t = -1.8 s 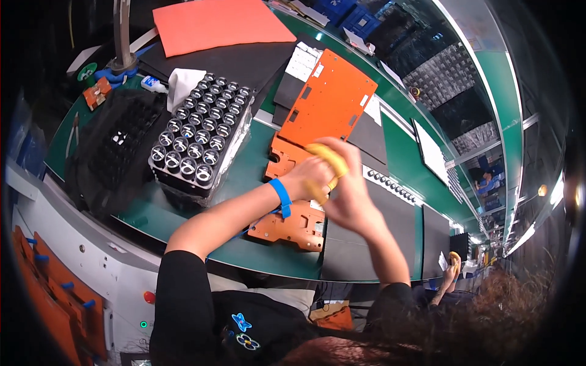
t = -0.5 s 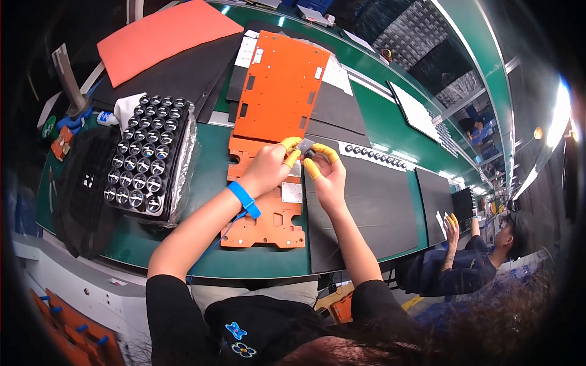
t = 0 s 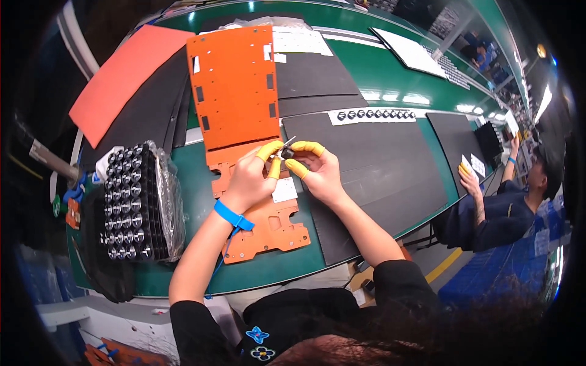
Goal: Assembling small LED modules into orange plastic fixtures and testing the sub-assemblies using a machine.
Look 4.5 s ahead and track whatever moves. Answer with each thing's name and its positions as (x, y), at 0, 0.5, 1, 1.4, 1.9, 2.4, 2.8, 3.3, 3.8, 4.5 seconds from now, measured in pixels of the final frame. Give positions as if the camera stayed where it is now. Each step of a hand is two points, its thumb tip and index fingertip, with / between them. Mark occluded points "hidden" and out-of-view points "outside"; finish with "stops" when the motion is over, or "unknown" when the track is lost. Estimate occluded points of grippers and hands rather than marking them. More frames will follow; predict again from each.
small white LED board: (287, 144) (288, 147) (281, 165) (283, 164) (291, 163) (294, 218) (290, 219) stops
round black LED lens: (287, 153) (286, 157) (285, 165) hidden hidden hidden hidden hidden hidden hidden
small white LED board: (280, 58) (280, 58) (280, 58) (280, 58) (280, 58) (280, 58) (280, 58) (280, 58) (280, 58) (281, 73)
left hand: (276, 162)/(280, 145) (277, 166)/(278, 152) (290, 177)/(284, 158) (281, 174)/(285, 162) (268, 173)/(284, 153) (260, 163)/(274, 147) (269, 162)/(276, 151) (271, 162)/(277, 151) (264, 158)/(271, 148) (273, 163)/(277, 155)
right hand: (289, 164)/(291, 147) (291, 160)/(288, 150) (291, 159)/(288, 161) (290, 158)/(290, 165) (296, 162)/(296, 167) (301, 214)/(306, 216) (298, 213)/(304, 217) (298, 215)/(307, 212) (296, 87)/(299, 84) (284, 75)/(285, 68)

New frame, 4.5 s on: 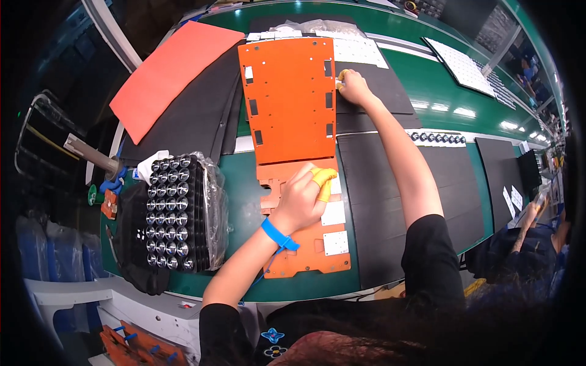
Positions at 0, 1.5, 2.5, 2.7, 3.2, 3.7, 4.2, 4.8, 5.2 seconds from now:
small white LED board: (339, 83) (320, 172) (319, 162) (329, 164) (340, 170) (345, 172) (340, 180) (339, 187) (312, 211)
round black LED lens: hidden hidden (257, 237) (335, 176) (338, 170) (343, 170) (337, 174) (328, 180) (308, 198)
left hand: (326, 183)/(332, 176) (327, 165)/(324, 154) (320, 158)/(318, 144) (327, 164)/(326, 150) (326, 175)/(328, 159) (329, 181)/(332, 163) (328, 186)/(331, 172) (324, 184)/(319, 174) (289, 199)/(296, 201)
right hand: (340, 84)/(342, 76) (220, 249)/(203, 227) (270, 242)/(256, 224) (333, 186)/(334, 165) (340, 181)/(343, 162) (341, 179)/(349, 167) (338, 183)/(342, 168) (331, 192)/(331, 170) (313, 208)/(315, 194)

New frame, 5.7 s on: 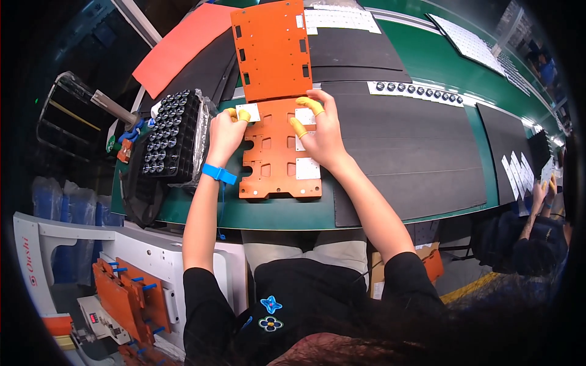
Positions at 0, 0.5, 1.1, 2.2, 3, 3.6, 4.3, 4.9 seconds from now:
small white LED board: (248, 113) (252, 121) (253, 122) (265, 122) hidden hidden (257, 120) (257, 120)
round black LED lens: hidden hidden hidden hidden (179, 144) (236, 109) (261, 111) (272, 122)
left hand: (244, 114)/(237, 116) (248, 120)/(249, 128) (247, 118)/(245, 129) (258, 111)/(254, 111) (262, 116)/(253, 109) (266, 115)/(261, 106) (268, 118)/(262, 105) (276, 121)/(264, 119)
right hand: (292, 122)/(298, 104) (296, 118)/(303, 103) (295, 119)/(300, 104) (283, 133)/(280, 119) (189, 149)/(182, 139) (240, 108)/(239, 105) (321, 80)/(324, 81) (315, 50)/(314, 43)

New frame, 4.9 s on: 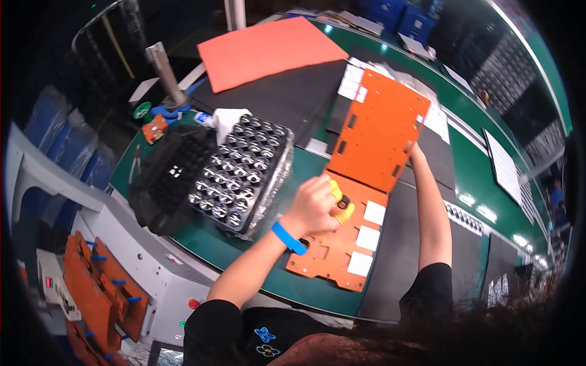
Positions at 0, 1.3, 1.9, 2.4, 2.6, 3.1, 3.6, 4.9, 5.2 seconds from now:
round black LED lens: (343, 202) (340, 203) (349, 201) (356, 199) (358, 208) (350, 207) (355, 216) (361, 211) (363, 211)
small white LED board: hidden hidden hidden (407, 176) (373, 201) (372, 212) hidden (357, 203) (359, 204)
left hand: (347, 202)/(337, 196) (346, 203)/(331, 202) (347, 199)/(332, 198) (361, 209)/(358, 195) (362, 220)/(366, 210) (358, 218)/(358, 206) (348, 223)/(353, 207) (345, 209)/(353, 196) (347, 213)/(356, 199)
right hand: (383, 123)/(383, 116) (389, 127)/(390, 117) (393, 144)/(399, 134) (407, 181)/(419, 167) (372, 207)/(383, 184) (365, 218)/(371, 201) (354, 225)/(362, 209) (358, 221)/(366, 210) (360, 221)/(369, 210)

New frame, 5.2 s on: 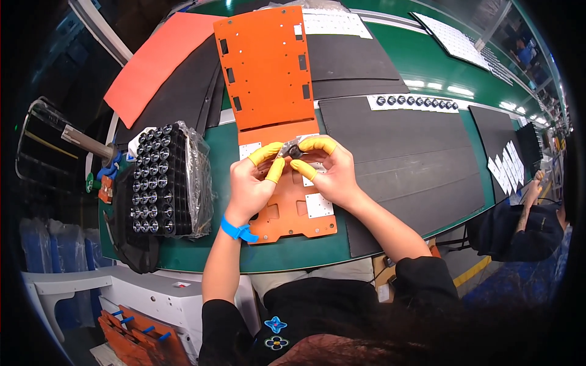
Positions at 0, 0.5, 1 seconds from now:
round black LED lens: (295, 152) (293, 159) (292, 171)
small white LED board: (287, 147) (287, 160) (287, 170)
left hand: (280, 162)/(282, 144) (282, 170)/(284, 153) (286, 177)/(283, 167)
right hand: (297, 163)/(301, 148) (295, 167)/(298, 151) (290, 181)/(296, 159)

